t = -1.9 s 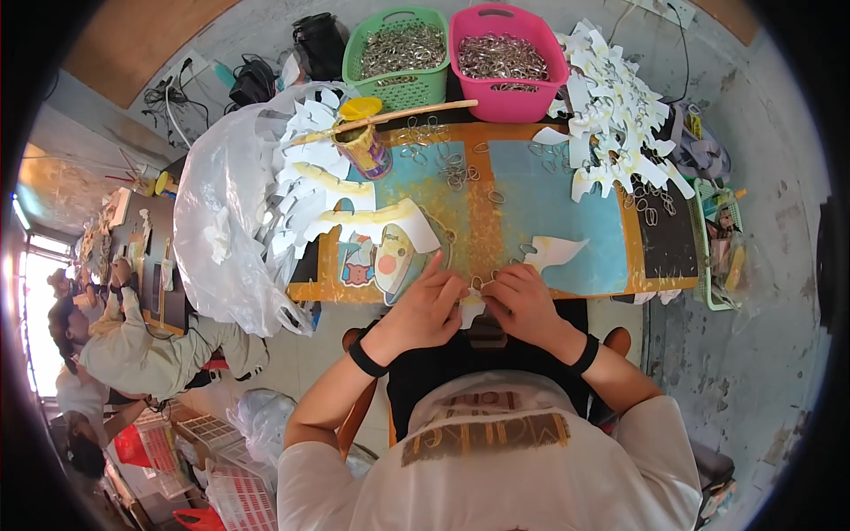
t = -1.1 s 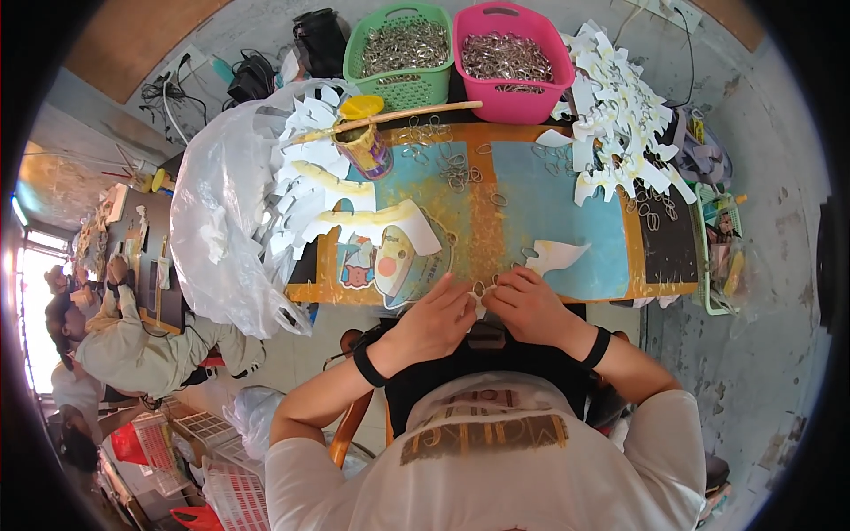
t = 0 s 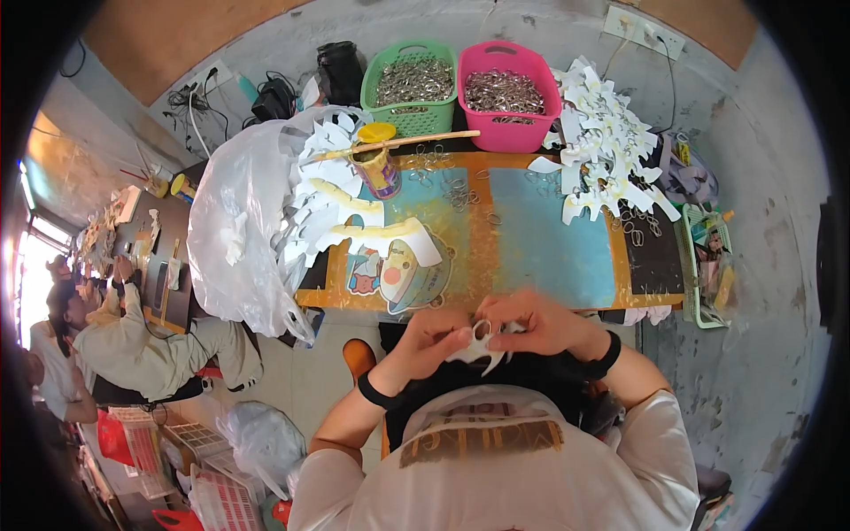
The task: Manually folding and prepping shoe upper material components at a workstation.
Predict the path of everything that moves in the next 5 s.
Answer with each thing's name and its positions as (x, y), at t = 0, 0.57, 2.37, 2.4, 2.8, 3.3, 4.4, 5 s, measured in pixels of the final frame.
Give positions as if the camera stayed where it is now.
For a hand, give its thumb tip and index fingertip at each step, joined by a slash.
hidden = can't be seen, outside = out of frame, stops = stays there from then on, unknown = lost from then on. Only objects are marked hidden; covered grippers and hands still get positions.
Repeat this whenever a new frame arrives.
white shoe upper piece with metal rings: (478, 345) (464, 336) (467, 329) (468, 329) (467, 326) (463, 317) (471, 336) (460, 328)
left hand: (470, 334)/(466, 341) (475, 337)/(476, 317) (424, 287)/(447, 289) (421, 289)/(445, 288) (432, 301)/(444, 293) (472, 319)/(457, 321) (468, 320)/(459, 322) (440, 297)/(440, 304)
right hand: (490, 344)/(490, 336) (484, 337)/(489, 336) (490, 308)/(481, 321) (489, 309)/(479, 320) (486, 315)/(478, 318) (481, 314)/(480, 306) (471, 309)/(476, 311) (489, 307)/(476, 325)

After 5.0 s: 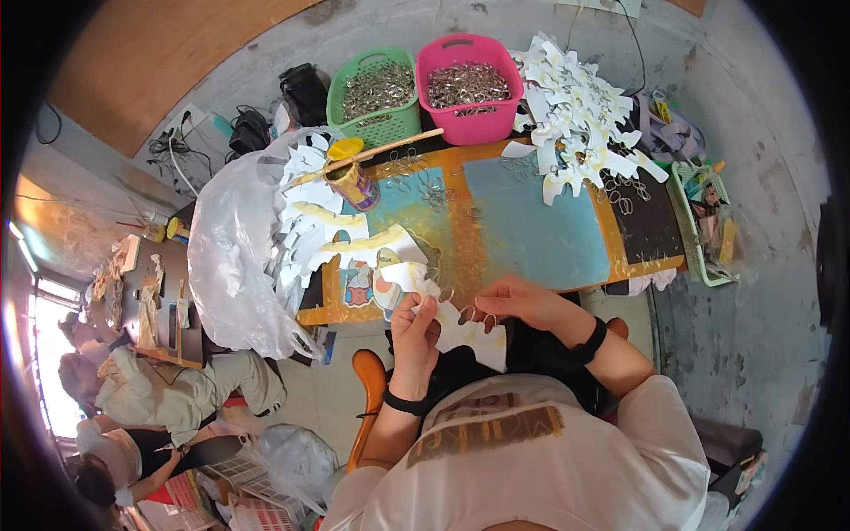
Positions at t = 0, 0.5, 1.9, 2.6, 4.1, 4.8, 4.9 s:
white shoe upper piece with metal rings: (454, 325) (452, 316) (533, 175) (552, 173) stops
white shoe upper piece with yellow glue: (373, 244) (373, 244) (373, 244) (373, 252) (435, 264) (433, 272) (434, 271)
left hand: (432, 297)/(432, 304) (414, 300)/(427, 283) (455, 306)/(451, 296) (398, 272)/(411, 274) (450, 291)/(443, 294) (405, 271)/(403, 282) (400, 267)/(400, 277)
right hand: (478, 301)/(470, 320) (477, 316)/(473, 319) (564, 162)/(564, 164) (419, 268)/(418, 246) (591, 204)/(590, 191) (587, 206)/(580, 189) (587, 194)/(583, 181)

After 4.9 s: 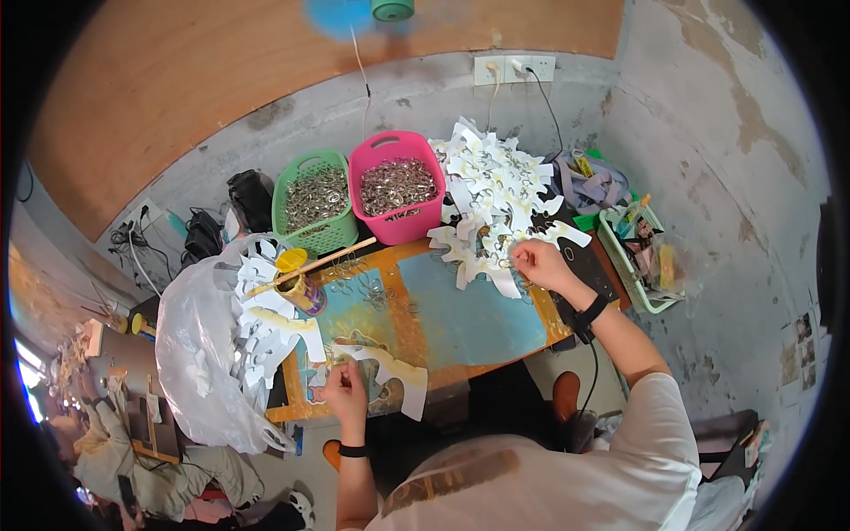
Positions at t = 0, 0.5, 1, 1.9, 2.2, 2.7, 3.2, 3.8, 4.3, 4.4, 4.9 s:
white shoe upper piece with metal rings: (474, 262) (474, 262) (474, 262) (474, 262) (474, 262) (474, 262) (474, 262) (483, 276) (472, 174) (475, 170) hidden
white shoe upper piece with metal rings: (552, 232) (552, 232) (543, 237) (491, 151) hidden hidden hidden hidden hidden hidden hidden
white shoe upper piece with metal rings: hidden hidden hidden hidden (546, 239) (545, 230) (532, 263) (511, 272) (480, 170) hidden hidden
right hand: (517, 269)/(512, 258) (497, 313)/(492, 303) (538, 242)/(535, 231) (512, 128)/(510, 128) (534, 205)/(532, 197) (564, 225)/(563, 216) (529, 254)/(530, 250) (521, 268)/(514, 255) (504, 141)/(490, 139) (501, 142)/(490, 138) (551, 214)/(553, 201)

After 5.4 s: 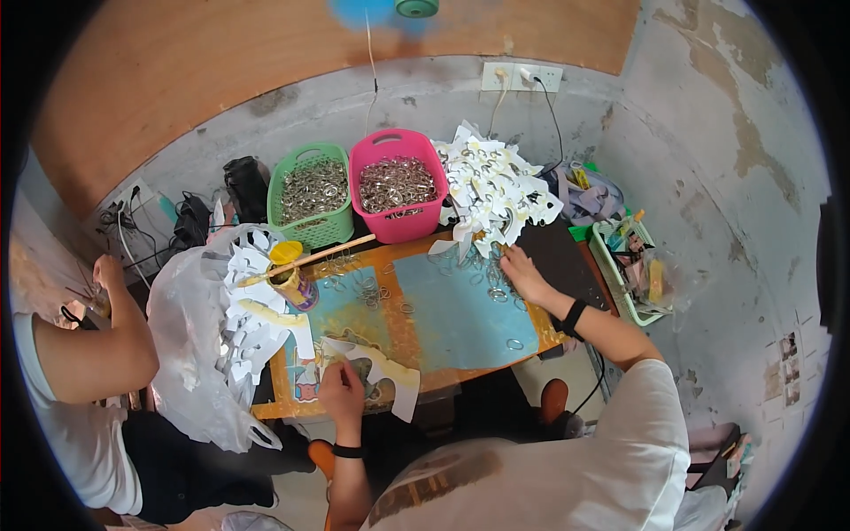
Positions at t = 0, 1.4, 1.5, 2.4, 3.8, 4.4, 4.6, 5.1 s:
white shoe upper piece with yellow glue: (380, 364) (367, 379) (368, 379) (366, 377) (374, 379) (383, 374) (394, 366) (397, 365)
oval metal ring: hidden (536, 292) (532, 293) (395, 388) (403, 384) (414, 376) (422, 363) (425, 357)
left hand: (349, 362)/(349, 367) (333, 359)/(333, 358) (334, 358)/(332, 357) (338, 397)/(333, 406) (402, 403)/(393, 397) (421, 401)/(403, 392) (445, 412)/(437, 400) (377, 344)/(368, 325)
right hand: (506, 258)/(508, 247) (537, 292)/(538, 282) (534, 293)/(535, 284) (404, 391)/(402, 387) (413, 382)/(410, 379) (422, 376)/(423, 373) (432, 360)/(427, 359) (436, 359)/(432, 357)

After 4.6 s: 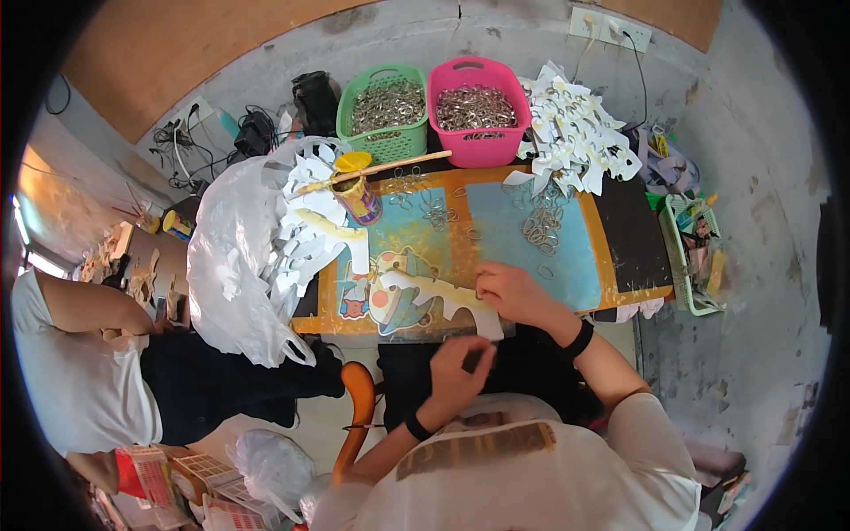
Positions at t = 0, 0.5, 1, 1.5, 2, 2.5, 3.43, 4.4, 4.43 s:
left hand: (491, 353)/(485, 339) (435, 269)/(429, 247) (395, 318)/(389, 311) (462, 299)/(461, 278) (475, 302)/(479, 297) (474, 302)/(474, 302) (471, 307)/(481, 302) (471, 296)/(480, 278) (470, 297)/(479, 280)
right hand: (488, 295)/(484, 293) (493, 295)/(489, 292) (489, 297)/(487, 294) (488, 297)/(487, 293) (495, 308)/(491, 299) (506, 304)/(496, 295) (504, 309)/(493, 298) stops

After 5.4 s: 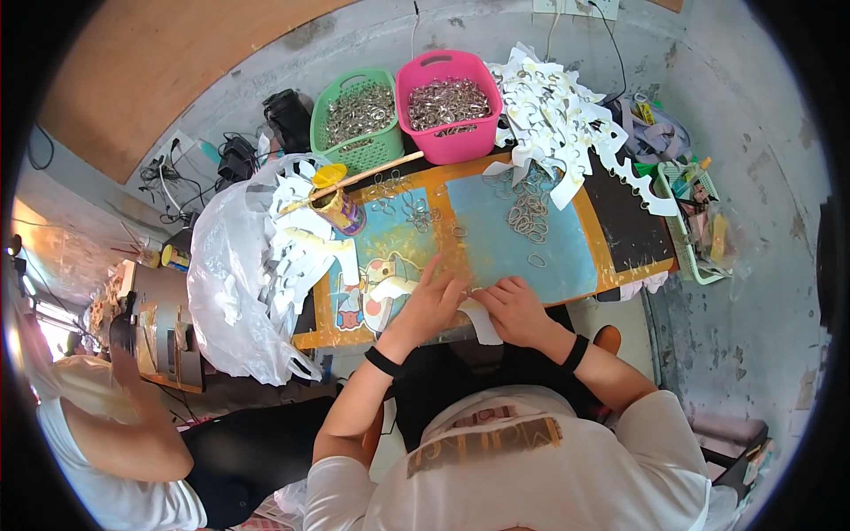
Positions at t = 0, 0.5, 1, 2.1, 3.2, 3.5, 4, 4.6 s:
white shoe upper piece with yellow glue: (445, 293) (442, 292) (433, 293) (433, 291) (422, 298) stops
oval metal ring: (537, 260) (537, 260) (537, 260) (537, 260) (537, 260) (536, 260) (456, 305) (446, 313)
left hand: (464, 296)/(466, 286) (457, 303)/(459, 292) (461, 327)/(470, 306) (437, 338)/(427, 318) (435, 311)/(428, 309) (431, 310)/(419, 306) (435, 314)/(417, 294) (442, 320)/(422, 294)
right hand: (494, 311)/(476, 295) (491, 313)/(481, 299) (488, 312)/(481, 300) (472, 288)/(475, 288) (555, 251)/(556, 241) (540, 261)/(543, 254) (472, 300)/(464, 293) (460, 308)/(458, 301)

